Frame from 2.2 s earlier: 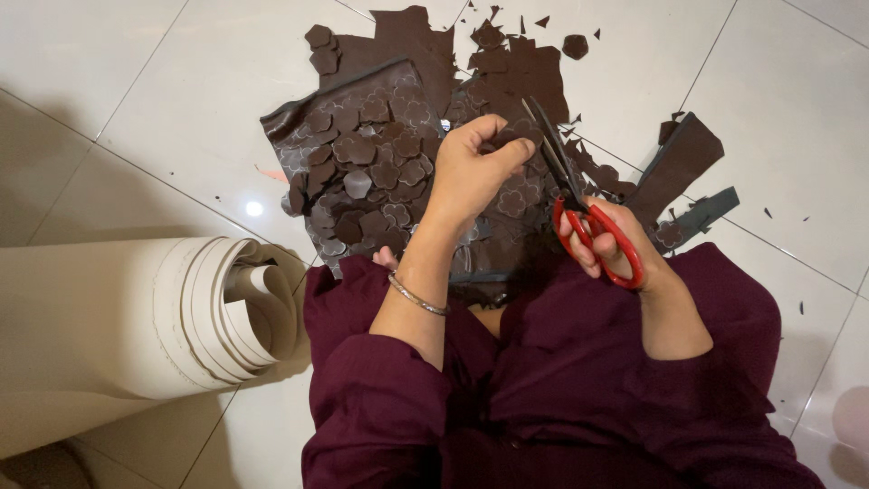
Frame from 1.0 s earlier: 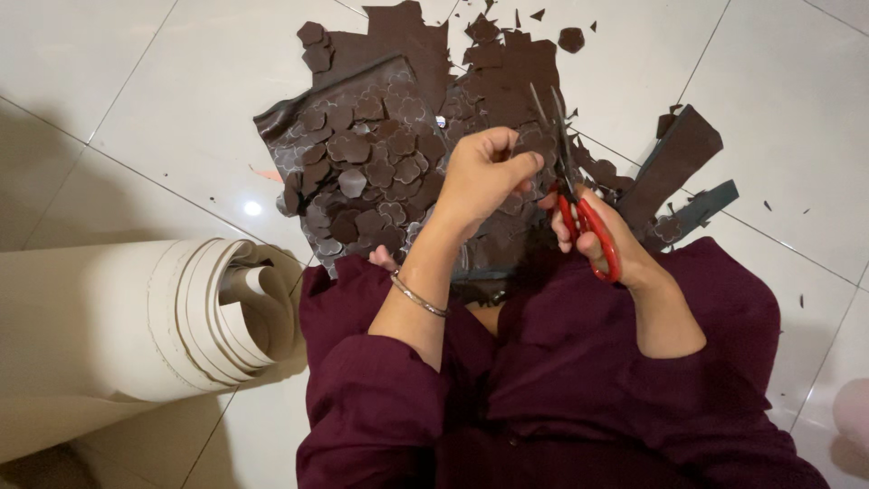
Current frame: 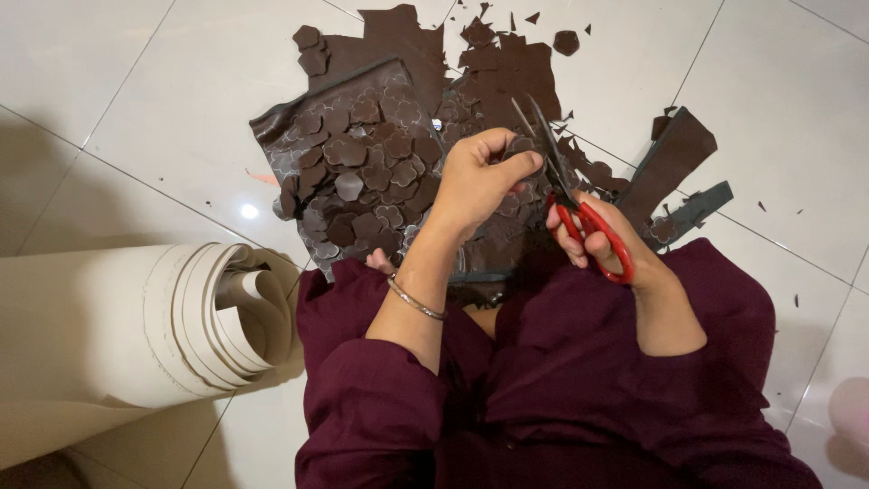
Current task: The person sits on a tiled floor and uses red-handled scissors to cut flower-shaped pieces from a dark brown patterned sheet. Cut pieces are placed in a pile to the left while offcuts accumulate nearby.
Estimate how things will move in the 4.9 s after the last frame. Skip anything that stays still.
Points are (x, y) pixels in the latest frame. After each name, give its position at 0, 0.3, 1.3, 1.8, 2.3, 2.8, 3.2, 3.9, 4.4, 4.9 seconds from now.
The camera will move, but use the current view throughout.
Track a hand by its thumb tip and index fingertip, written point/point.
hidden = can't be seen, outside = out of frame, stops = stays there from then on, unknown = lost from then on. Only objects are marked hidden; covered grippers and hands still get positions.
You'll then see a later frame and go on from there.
red-handled scissors: (565, 193) (569, 200) (574, 196) (565, 198) (566, 196) (569, 200) (570, 200) (583, 176) (632, 155) (616, 161)
dark brown flower-patterned sheet: (513, 206) (513, 206) (513, 206) (513, 206) (513, 206) (513, 206) (513, 206) (513, 206) (513, 206) (529, 182)
left hand: (537, 155)/(534, 162) (541, 162)/(534, 169) (533, 155)/(529, 163) (535, 150)/(530, 160) (536, 146)/(528, 159) (531, 168)/(530, 174) (534, 171)/(530, 179) (511, 156)/(516, 164) (380, 145)/(367, 137) (507, 188)/(517, 168)
right hand: (601, 239)/(553, 225) (627, 245)/(542, 227) (626, 244)/(571, 239) (613, 241)/(557, 238) (606, 236)/(560, 235) (605, 242)/(545, 221) (610, 245)/(545, 225) (617, 209)/(563, 219) (676, 163)/(592, 180) (650, 159)/(580, 183)

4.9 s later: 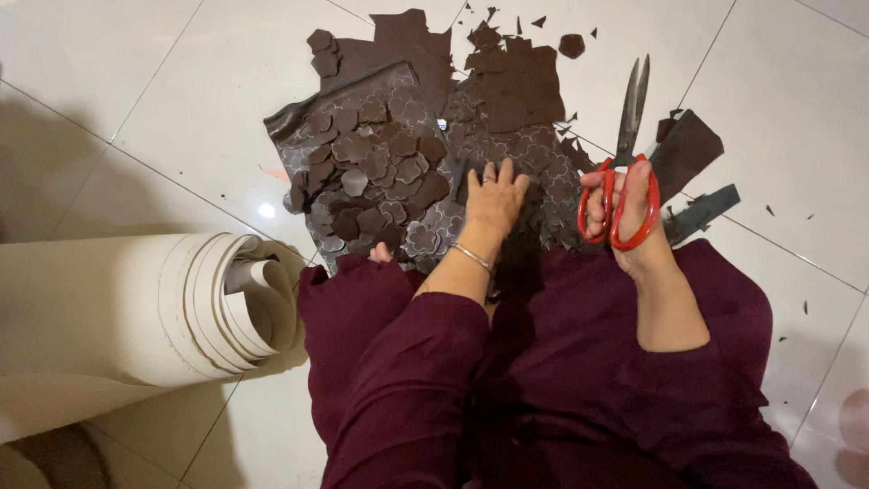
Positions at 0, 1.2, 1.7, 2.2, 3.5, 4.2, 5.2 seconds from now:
red-handled scissors: (622, 163) (588, 184) (546, 212) (549, 214) (562, 216) stops
dark brown flower-patterned sheet: (527, 179) (523, 210) (493, 214) (498, 219) (495, 218) (493, 221) (482, 212)
left hand: (515, 190)/(525, 170) (509, 172)/(510, 146) (505, 169)/(499, 140) (521, 177)/(501, 137) (522, 180)/(496, 126) (521, 184)/(498, 126) (514, 182)/(490, 126)
right hand: (655, 161)/(587, 185) (586, 200)/(560, 200) (563, 256)/(526, 227) (569, 261)/(527, 230) (594, 256)/(552, 244) (602, 254)/(565, 249) (600, 252)/(562, 255)

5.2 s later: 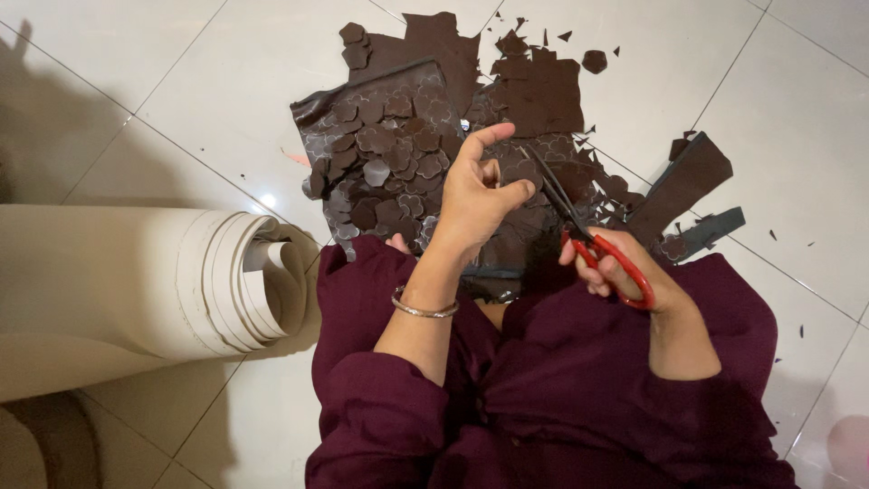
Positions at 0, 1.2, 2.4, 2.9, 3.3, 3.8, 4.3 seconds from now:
red-handled scissors: (577, 228) (558, 223) (555, 222) (552, 223) (554, 222) (557, 225) (595, 206)
dark brown flower-patterned sheet: (543, 193) (545, 193) (550, 200) (552, 201) (554, 202) (552, 200) (537, 167)
brown flower-shaped piece: hidden hidden (521, 174) (522, 173) (519, 175) (518, 175) (556, 211)
left hand: (530, 188)/(510, 131) (523, 182)/(509, 129) (529, 179)/(518, 149) (528, 179)/(521, 149) (526, 183)/(519, 150) (524, 184)/(513, 150) (556, 217)/(564, 194)
right hand: (610, 261)/(569, 264) (580, 247)/(560, 270) (565, 250)/(528, 243) (565, 248)/(527, 245) (561, 244)/(528, 246) (569, 245)/(543, 262) (563, 229)/(565, 234)

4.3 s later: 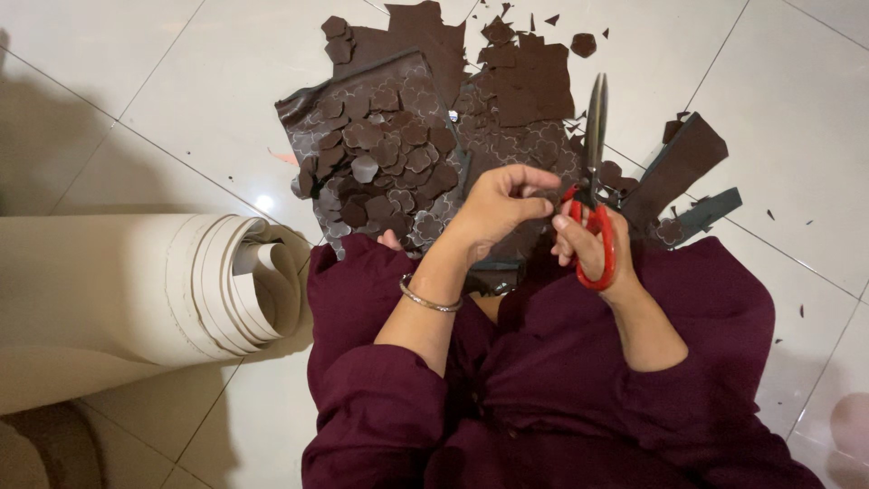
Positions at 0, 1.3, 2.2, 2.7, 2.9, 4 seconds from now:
red-handled scissors: (589, 193) (552, 206) (599, 188) (553, 203) stops
brown flower-shaped piece: (550, 200) (529, 164) (548, 183) (518, 158) (519, 158) (532, 161)
left hand: (551, 205)/(558, 182) (529, 162)/(520, 155) (547, 184)/(543, 166) (521, 155)/(511, 147) (522, 157)/(514, 149) (532, 160)/(520, 154)
right hand: (558, 217)/(560, 222) (568, 239)/(524, 222) (563, 214)/(566, 220) (553, 233)/(528, 213) (551, 236)/(523, 214) (568, 235)/(530, 231)

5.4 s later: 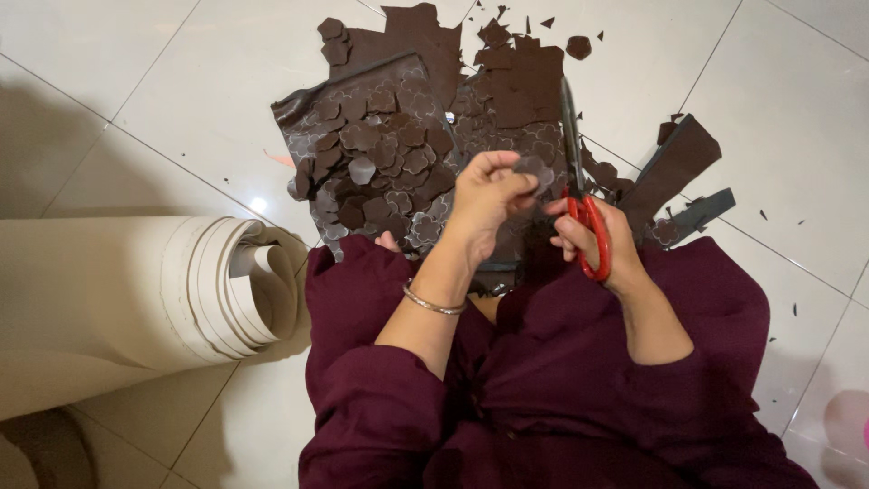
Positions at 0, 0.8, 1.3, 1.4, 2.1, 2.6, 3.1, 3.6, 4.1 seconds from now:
red-handled scissors: (577, 193) (614, 181) (603, 175) (608, 173) (608, 173) (605, 174) (595, 176) (597, 179) (587, 175)
dark brown flower-patterned sheet: (523, 147) (523, 147) (523, 147) (523, 147) (523, 147) (533, 167) (582, 174) hidden (551, 212)
brown flower-shaped piece: (532, 175) (556, 193) (524, 175) (496, 161) hidden hidden hidden hidden hidden
left hand: (531, 177)/(519, 159) (540, 182)/(550, 182) (520, 173)/(518, 162) (497, 161)/(492, 150) (494, 212)/(513, 164) (515, 216)/(523, 190) (540, 173)/(526, 143) (522, 221)/(536, 217) (510, 172)/(502, 166)
right hand: (558, 217)/(553, 211) (580, 200)/(575, 200) (576, 194)/(564, 192) (580, 187)/(569, 188) (581, 185)/(570, 185) (578, 190)/(567, 189) (566, 188)/(561, 197) (559, 206)/(552, 204) (558, 189)/(547, 192)

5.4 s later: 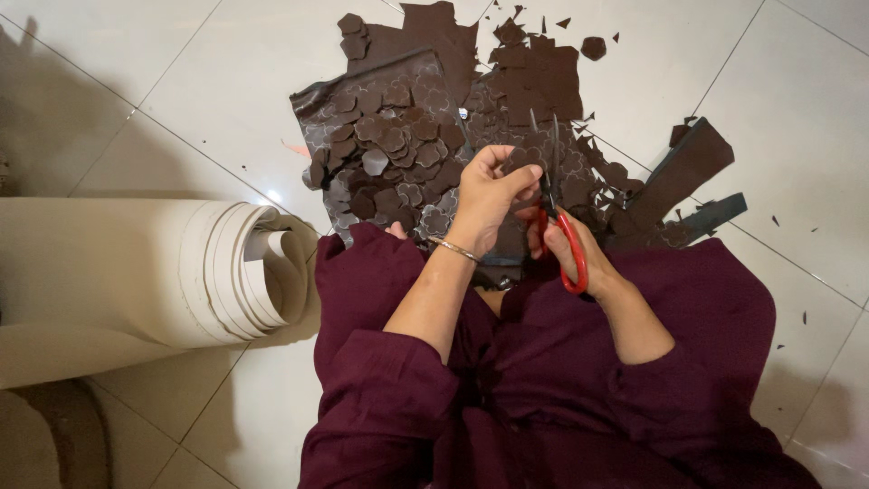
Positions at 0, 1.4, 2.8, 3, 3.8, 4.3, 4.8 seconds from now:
brown flower-shaped piece: (523, 163) (524, 158) (520, 154) (518, 154) (512, 143) (519, 150) (521, 155)
left hand: (536, 169)/(523, 155) (538, 170)/(528, 149) (529, 163)/(524, 142) (526, 163)/(522, 143) (520, 151)/(513, 135) (526, 157)/(516, 134) (529, 160)/(515, 137)
right hand: (549, 227)/(520, 216) (577, 224)/(549, 239) (590, 225)/(553, 246) (591, 227)/(560, 246) (588, 231)/(568, 248) (587, 231)/(562, 247) (583, 231)/(549, 248)

